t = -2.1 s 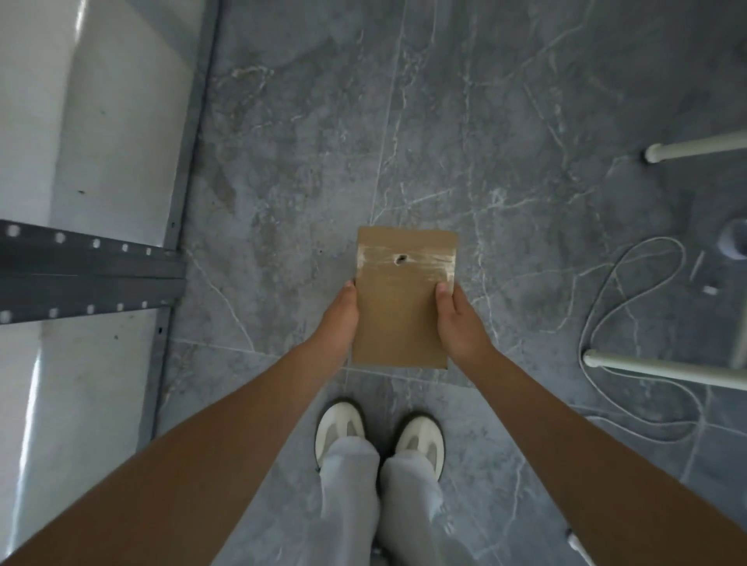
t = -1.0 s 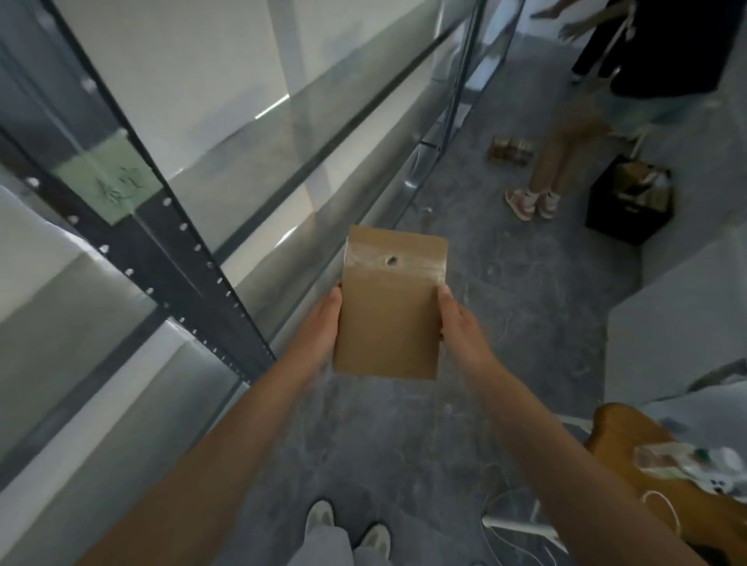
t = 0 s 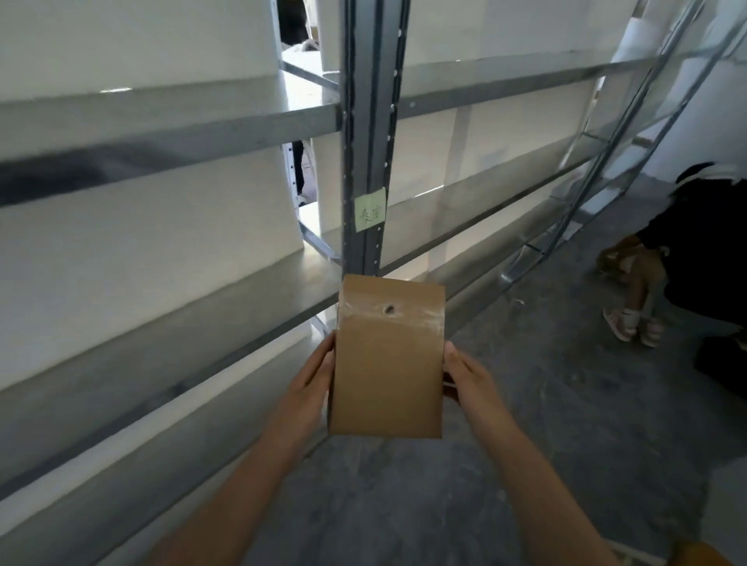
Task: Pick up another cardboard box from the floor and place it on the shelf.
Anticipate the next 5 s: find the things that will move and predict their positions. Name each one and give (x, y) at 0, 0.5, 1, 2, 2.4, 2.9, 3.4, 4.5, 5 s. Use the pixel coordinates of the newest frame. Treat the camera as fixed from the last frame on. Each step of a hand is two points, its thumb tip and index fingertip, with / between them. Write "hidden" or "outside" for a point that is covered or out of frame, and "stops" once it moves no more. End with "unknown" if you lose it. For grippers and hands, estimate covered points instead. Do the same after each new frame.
brown cardboard box with green note: (388, 357) (243, 379) (167, 370) (38, 397) (46, 396) outside outside outside outside
left hand: (331, 346)/(339, 325) (134, 406)/(153, 363) (6, 419)/(83, 356) outside outside outside outside outside outside
right hand: (444, 344)/(420, 348) (320, 352)/(300, 332) (256, 323)/(238, 290) (121, 323)/(86, 331) (130, 336)/(89, 348) (123, 316)/(89, 362) (33, 364)/(15, 382) (55, 407)/(48, 379) (58, 380)/(17, 393)

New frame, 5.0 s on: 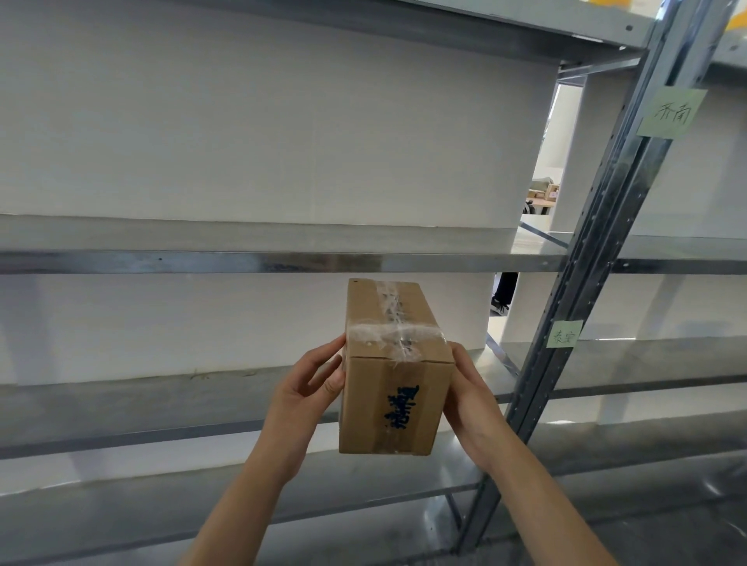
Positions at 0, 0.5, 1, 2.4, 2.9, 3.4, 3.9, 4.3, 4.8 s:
brown cardboard box with green note: (394, 366) (394, 340) (396, 330) (386, 343) (379, 329) (357, 345) (364, 348) (368, 343) (384, 341)
left hand: (345, 370)/(350, 339) (340, 337)/(343, 356) (350, 355)/(339, 350) (368, 389)/(337, 332) (344, 397)/(325, 321) (318, 374)/(312, 322) (302, 343)/(295, 321) (305, 332)/(327, 317) (337, 355)/(324, 319)
right hand: (436, 350)/(419, 349) (442, 333)/(422, 329) (443, 329)/(426, 325) (426, 348)/(422, 326) (408, 366)/(431, 305) (418, 346)/(428, 294) (426, 336)/(426, 300) (437, 349)/(427, 319) (450, 342)/(435, 317)

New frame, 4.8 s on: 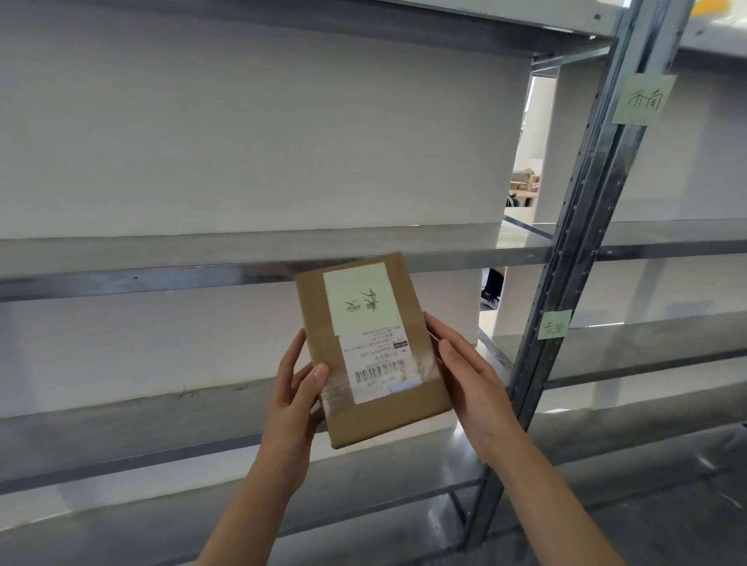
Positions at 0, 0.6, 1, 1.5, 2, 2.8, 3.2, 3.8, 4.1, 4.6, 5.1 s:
brown cardboard box with green note: (372, 349) (369, 338) (381, 330) (387, 340) (382, 376) (353, 277) (364, 302) (352, 336) (319, 382) (91, 453) outside
left hand: (324, 367)/(310, 330) (354, 376)/(286, 355) (387, 377)/(327, 342) (281, 333)/(318, 320) (282, 320)/(324, 331) (269, 317)/(289, 299) (283, 357)/(302, 338) (265, 407)/(262, 357) (212, 492)/(208, 416) outside unknown
right hand: (439, 345)/(422, 320) (466, 329)/(444, 318) (448, 345)/(444, 319) (468, 331)/(447, 316) (453, 340)/(424, 343) (416, 283)/(417, 254) (420, 288)/(390, 279) (419, 308)/(380, 302) (387, 346)/(344, 343) (205, 371)/(148, 375) outside

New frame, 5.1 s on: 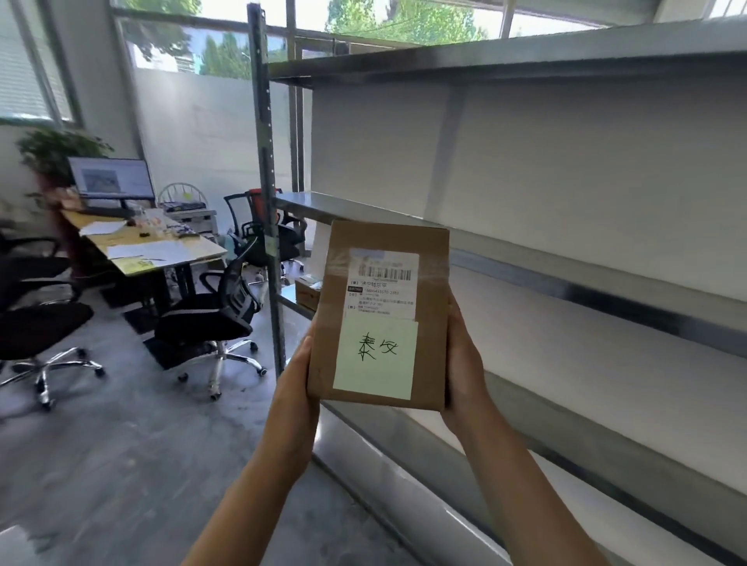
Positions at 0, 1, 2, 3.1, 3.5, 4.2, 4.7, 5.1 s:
brown cardboard box with green note: (381, 315) (146, 280) (141, 229) (134, 204) (184, 188) (214, 176) (226, 179) (241, 173)
left hand: (308, 347)/(336, 324) (80, 309)/(106, 293) (99, 242)/(114, 230) (101, 208)/(117, 204) (158, 192)/(172, 188) (193, 172)/(208, 169) (210, 175)/(227, 174) (224, 169)/(239, 166)
right hand: (444, 300)/(413, 293) (190, 266)/(176, 249) (175, 223)/(168, 215) (159, 200)/(150, 191) (204, 185)/(205, 179) (231, 171)/(229, 177) (240, 173)/(231, 176) (256, 169)/(247, 171)

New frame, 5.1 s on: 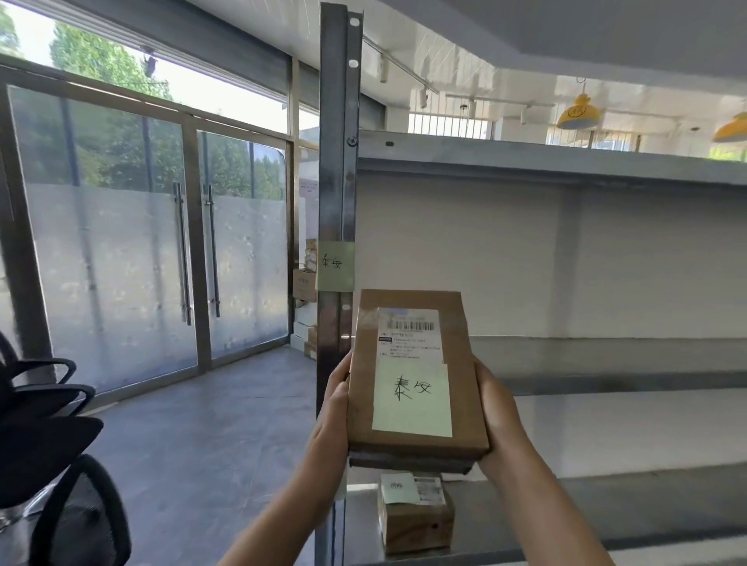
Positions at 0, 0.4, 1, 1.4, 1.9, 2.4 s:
brown cardboard box with green note: (414, 378) (444, 350) (423, 339) (416, 338) stops
left hand: (352, 384)/(366, 357) (391, 346)/(406, 336) (383, 320)/(400, 335) (369, 321)/(381, 332) (366, 320)/(377, 330) (370, 307)/(389, 308)
right hand: (461, 358)/(438, 368) (484, 319)/(459, 332) (445, 317)/(432, 318) (456, 294)/(436, 306) (439, 305)/(425, 311) (441, 299)/(433, 309)

